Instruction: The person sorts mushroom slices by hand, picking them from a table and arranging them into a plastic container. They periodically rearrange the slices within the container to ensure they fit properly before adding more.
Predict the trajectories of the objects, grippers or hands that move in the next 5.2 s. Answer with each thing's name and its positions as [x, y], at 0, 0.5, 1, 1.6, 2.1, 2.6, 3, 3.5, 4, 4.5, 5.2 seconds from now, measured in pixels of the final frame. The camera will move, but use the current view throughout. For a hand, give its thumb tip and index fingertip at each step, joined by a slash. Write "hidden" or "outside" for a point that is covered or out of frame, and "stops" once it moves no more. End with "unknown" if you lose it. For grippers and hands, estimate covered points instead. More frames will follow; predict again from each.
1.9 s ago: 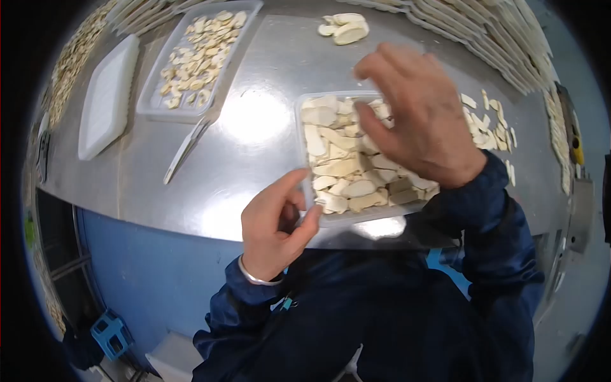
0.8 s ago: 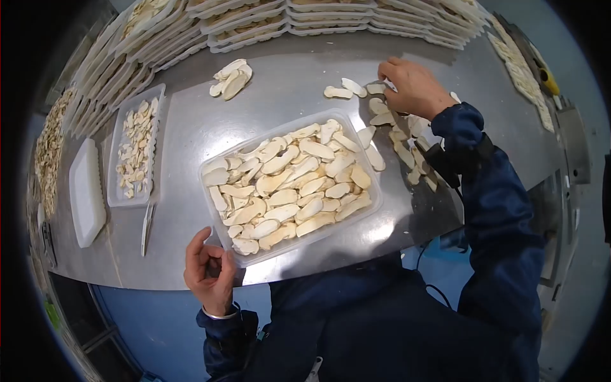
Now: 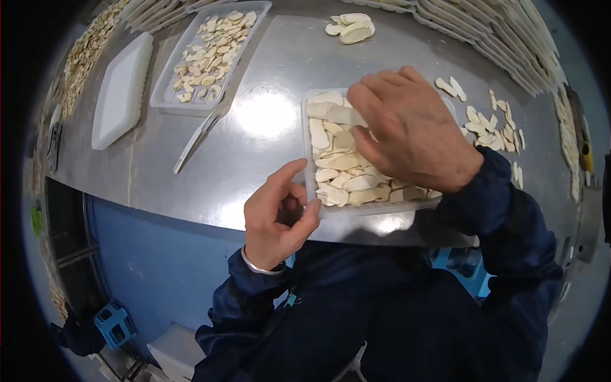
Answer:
clear plastic container full of mushroom slices: [378, 153] [378, 153] [378, 153] [378, 153] [378, 153] [378, 153] [378, 153] [378, 153] [380, 150] [364, 155] [384, 151]
short pale mushroom slice: [344, 116] [315, 109] [322, 107] stops
waisted cream mushroom slice: [445, 87] [445, 87] [445, 87] [447, 83] [449, 79] [321, 119] [317, 119] [325, 118] stops
left hand: [316, 202]/[302, 164] [309, 203]/[299, 162] [305, 202]/[296, 163] [306, 199]/[294, 162] [305, 201]/[295, 163] [306, 202]/[298, 163] [305, 202]/[297, 163] [304, 202]/[294, 163] [301, 194]/[287, 157] [275, 192]/[255, 158] [289, 191]/[267, 157]
right hand: [367, 122]/[372, 113] [338, 121]/[339, 113] [482, 63]/[485, 61] [456, 91]/[459, 87] [461, 86]/[466, 80] [350, 135]/[351, 126] [342, 132]/[341, 122] [519, 100]/[525, 100] [494, 150]/[497, 143] [491, 156]/[497, 152] [492, 160]/[498, 152]

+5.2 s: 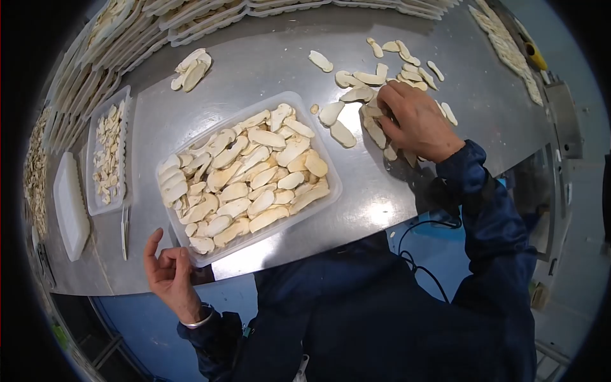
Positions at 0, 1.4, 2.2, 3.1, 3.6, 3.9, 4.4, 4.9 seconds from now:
oval cream mushroom slice: hidden [367, 116] [362, 113] [184, 200] [189, 198] stops
left hand: [183, 249]/[158, 230] [181, 245]/[159, 226] [193, 247]/[169, 225] [201, 247]/[175, 224] [201, 247]/[176, 224] [197, 242]/[173, 221] [177, 247]/[161, 231] [178, 245]/[164, 230]
right hand: [386, 117]/[389, 105] [378, 125]/[380, 113] [365, 125]/[369, 110] [192, 204]/[181, 196] [245, 121]/[230, 104] [447, 109]/[451, 109] [392, 96]/[386, 82] [401, 84]/[404, 81]

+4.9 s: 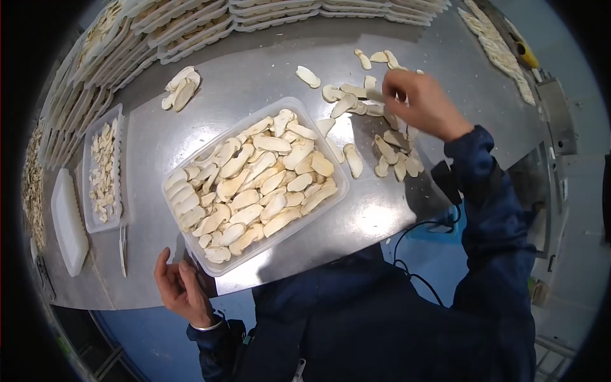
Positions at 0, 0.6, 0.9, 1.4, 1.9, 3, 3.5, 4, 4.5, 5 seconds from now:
long white mushroom slice: [307, 76] [307, 76] [307, 76] [314, 77] [313, 74] [191, 225] stops
rounded pale mushroom slice: hidden hidden hidden hidden hidden hidden hidden [358, 113] [358, 124] [349, 123]
right hand: [391, 97]/[394, 93] [354, 108]/[351, 97] [365, 63]/[359, 52] [326, 74]/[308, 67] [318, 81]/[324, 66] [205, 230]/[190, 221] [386, 106]/[389, 102] [370, 109]/[367, 103] [368, 127]/[360, 119] [364, 131]/[365, 118]

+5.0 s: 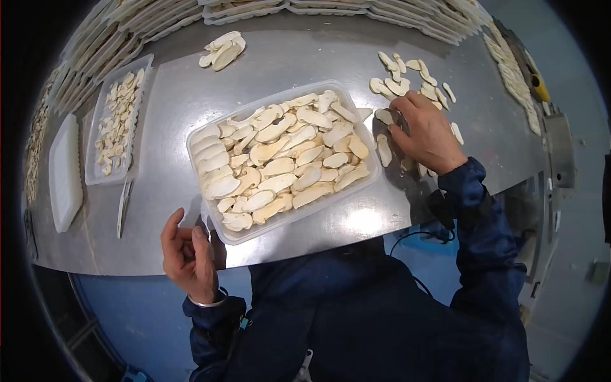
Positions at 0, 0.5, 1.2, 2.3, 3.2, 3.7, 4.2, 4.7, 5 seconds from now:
rounded pale mushroom slice: [385, 117] [312, 156] [223, 201] stops
narrow white mushroom slice: hidden hidden hidden hidden [432, 89] [448, 87] [451, 93] stops
right hand: [399, 125]/[401, 114] [327, 167]/[327, 149] [235, 208]/[222, 195] [437, 147]/[441, 140] [450, 99]/[447, 92] [455, 93]/[456, 93] [446, 117]/[449, 111] [459, 138]/[463, 135] [452, 132]/[459, 130]

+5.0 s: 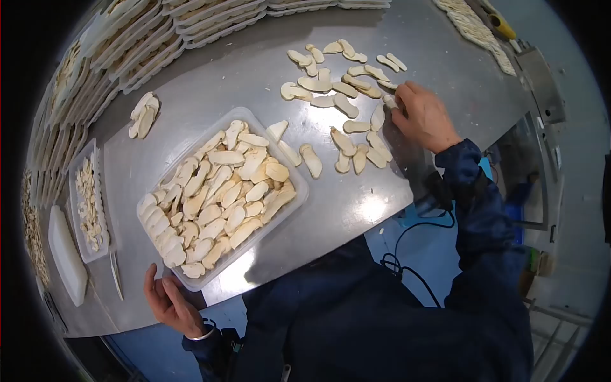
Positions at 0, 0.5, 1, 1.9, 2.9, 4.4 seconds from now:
oblong beige mushroom slice: [357, 126] [357, 126] [353, 126] [187, 263] hidden [182, 262]
small white mushroom slice: [390, 101] [394, 104] hidden hidden hidden [389, 123]
right hand: [396, 108]/[404, 102] [400, 110]/[406, 104] [368, 128]/[369, 119] [194, 270]/[184, 265] [349, 90]/[349, 85] [393, 128]/[406, 122]

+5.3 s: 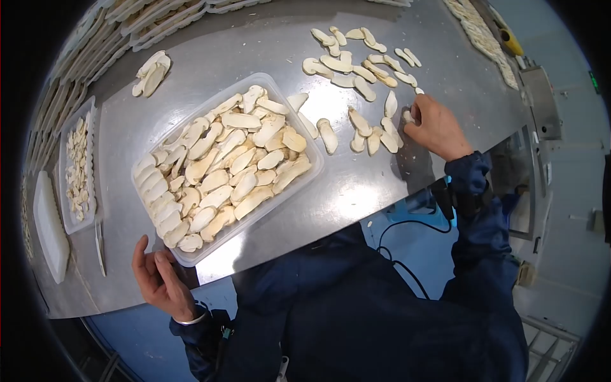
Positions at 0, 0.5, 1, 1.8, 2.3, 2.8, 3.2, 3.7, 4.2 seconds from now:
right hand: [411, 123]/[419, 114] [413, 123]/[418, 107] [414, 124]/[420, 114] [420, 126]/[417, 109] [439, 107]/[438, 99] [364, 117]/[375, 111] [420, 61]/[416, 54] [397, 64]/[402, 59] [399, 127]/[383, 118]

